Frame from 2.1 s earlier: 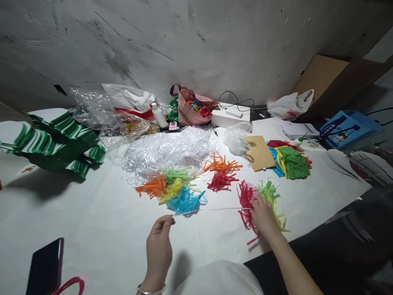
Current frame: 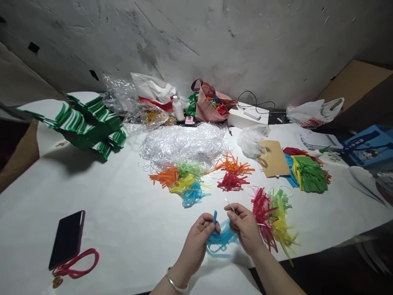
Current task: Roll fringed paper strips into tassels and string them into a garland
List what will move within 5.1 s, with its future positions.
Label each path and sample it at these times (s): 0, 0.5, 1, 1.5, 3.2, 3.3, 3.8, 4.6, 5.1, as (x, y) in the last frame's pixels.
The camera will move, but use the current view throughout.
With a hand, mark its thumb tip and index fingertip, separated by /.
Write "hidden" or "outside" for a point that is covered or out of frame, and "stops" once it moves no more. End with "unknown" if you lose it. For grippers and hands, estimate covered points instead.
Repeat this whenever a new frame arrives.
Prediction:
blue paper tassel: (221, 236) (224, 260) (220, 255) (218, 257) (264, 236) stops
orange paper tassel: (233, 166) (233, 166) (233, 166) (233, 166) (232, 165) (230, 164) (227, 178) (213, 239) (219, 267)
string with white needle: (229, 206) (224, 226) (227, 224) (219, 241) (227, 206) (229, 201) (208, 200) (217, 229) (218, 240)
left hand: (216, 223)/(214, 221) (221, 240)/(219, 242) (213, 238)/(211, 240) (215, 243)/(213, 244) (224, 168)/(223, 167) (220, 168)/(221, 169) (204, 202)/(207, 202) (203, 235)/(210, 228) (212, 244)/(216, 258)
right hand: (226, 213)/(223, 212) (221, 234)/(222, 232) (229, 232)/(227, 241) (220, 243)/(219, 253) (230, 207)/(226, 215) (231, 203)/(227, 210) (209, 203)/(203, 198) (220, 234)/(216, 234) (215, 243)/(211, 241)

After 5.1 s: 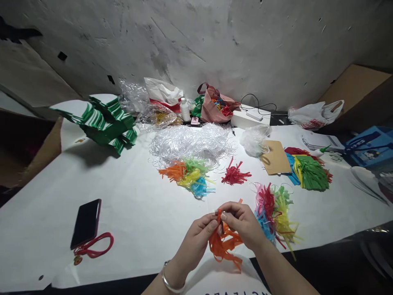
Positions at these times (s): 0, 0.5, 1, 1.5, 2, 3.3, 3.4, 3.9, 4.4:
orange paper tassel: (223, 241) (227, 243) (225, 244) (224, 235) (227, 231) (264, 203) stops
string with white needle: (223, 215) (227, 213) (229, 214) (223, 210) (226, 213) (215, 207) (210, 207) (209, 207) (206, 196)
left hand: (218, 220)/(221, 231) (221, 220)/(223, 232) (224, 222)/(226, 230) (219, 214)/(219, 218) (219, 215)/(220, 221) (208, 205)/(210, 210) (206, 203)/(210, 206) (191, 163)/(191, 159) (189, 173)/(190, 176)
right hand: (221, 215)/(218, 216) (221, 216)/(219, 216) (228, 222)/(223, 219) (225, 210)/(224, 215) (232, 211)/(228, 217) (223, 215)/(219, 204) (213, 211)/(208, 210) (212, 207)/(207, 212) (207, 198)/(204, 195)

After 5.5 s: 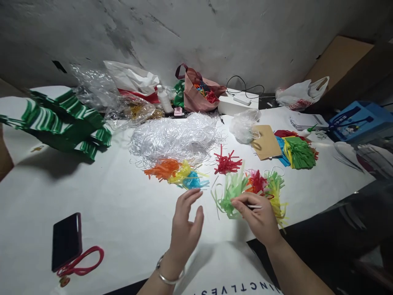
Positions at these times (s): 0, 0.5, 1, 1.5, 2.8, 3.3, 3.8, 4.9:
light green paper tassel: (232, 193) (225, 220) (229, 221) (228, 219) (226, 207) (226, 207) (230, 205) (255, 181)
string with white needle: (253, 206) (252, 209) (245, 214) (243, 210) (223, 211) (223, 211) (220, 208) (217, 185)
left hand: (202, 207)/(205, 193) (224, 215)/(225, 212) (225, 216)/(227, 215) (229, 221)/(229, 220) (214, 209)/(213, 207) (218, 212)/(217, 212) (218, 208)/(219, 209) (174, 182)/(178, 178)
right hand: (233, 202)/(233, 208) (230, 209)/(227, 204) (229, 212)/(224, 208) (230, 217)/(228, 218) (230, 214)/(231, 228) (228, 212)/(227, 222) (223, 209)/(222, 215) (217, 190)/(215, 196)

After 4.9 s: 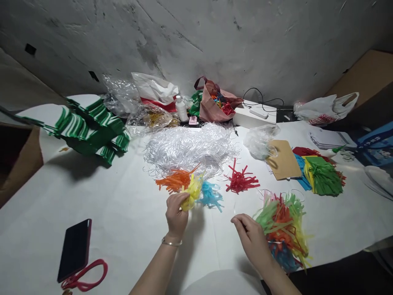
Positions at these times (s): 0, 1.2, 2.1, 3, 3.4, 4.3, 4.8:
yellow paper tassel: (192, 192) (247, 287) (236, 255) (238, 263) (238, 261) (249, 246) (298, 248)
string with white needle: (235, 213) (263, 239) (245, 241) (249, 251) (248, 255) (228, 240) (228, 231)
left hand: (187, 200)/(191, 196) (243, 266)/(249, 267) (240, 263)/(245, 266) (232, 251)/(231, 246) (233, 250)/(232, 246) (233, 243)/(234, 246) unknown
right hand: (235, 219)/(232, 226) (255, 259)/(246, 249) (249, 256)/(246, 252) (257, 257)/(256, 266) (257, 261)/(256, 270) (240, 252)/(234, 255) (262, 233)/(257, 218)

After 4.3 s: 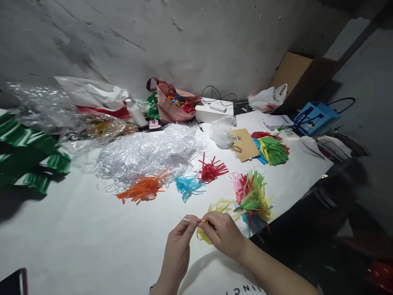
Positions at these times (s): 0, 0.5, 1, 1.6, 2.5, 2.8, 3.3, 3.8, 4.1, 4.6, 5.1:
yellow paper tassel: (215, 220) (257, 210) (251, 212) stops
blue paper tassel: (188, 187) (188, 187) (187, 185) (180, 196) (188, 217) (202, 204) (199, 180) stops
red paper tassel: (211, 170) (211, 170) (211, 170) (211, 170) (211, 170) (211, 170) (207, 167) (205, 216) (195, 250) (200, 264) (203, 246)
string with white needle: (192, 220) (194, 214) (197, 209) (193, 211) (201, 202) (204, 206) (211, 195) (188, 219) (206, 203) (199, 213) (204, 217)
right hand: (201, 225)/(199, 229) (228, 207)/(222, 196) (204, 211)/(201, 219) (200, 210)/(197, 219) (206, 205)/(204, 212) (209, 209)/(207, 216) (217, 202)/(212, 204) (200, 217)/(197, 224) (214, 209)/(210, 213) (204, 220)/(203, 219) (204, 225)/(203, 223)

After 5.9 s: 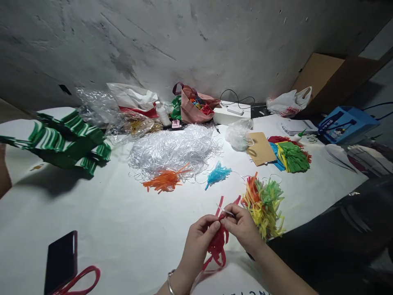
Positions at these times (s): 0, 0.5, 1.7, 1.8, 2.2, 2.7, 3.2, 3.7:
red paper tassel: (219, 238) (220, 246) (215, 236) (217, 235) (214, 234) (221, 227) (245, 209) (252, 218)
string with white needle: (226, 211) (226, 214) (215, 217) (214, 218) (214, 220) (211, 214) (215, 207) (218, 199)
left hand: (220, 222)/(222, 222) (221, 226)/(221, 227) (209, 215)/(209, 218) (209, 216)/(209, 218) (209, 216)/(209, 220) (214, 217)/(215, 213) (205, 204)/(204, 210) (207, 187)/(206, 186)
right hand: (219, 221)/(223, 221) (222, 229)/(224, 224) (220, 227)/(223, 242) (219, 229)/(223, 245) (218, 226)/(220, 241) (217, 218)/(220, 227) (230, 211)/(228, 210) (223, 201)/(220, 207)

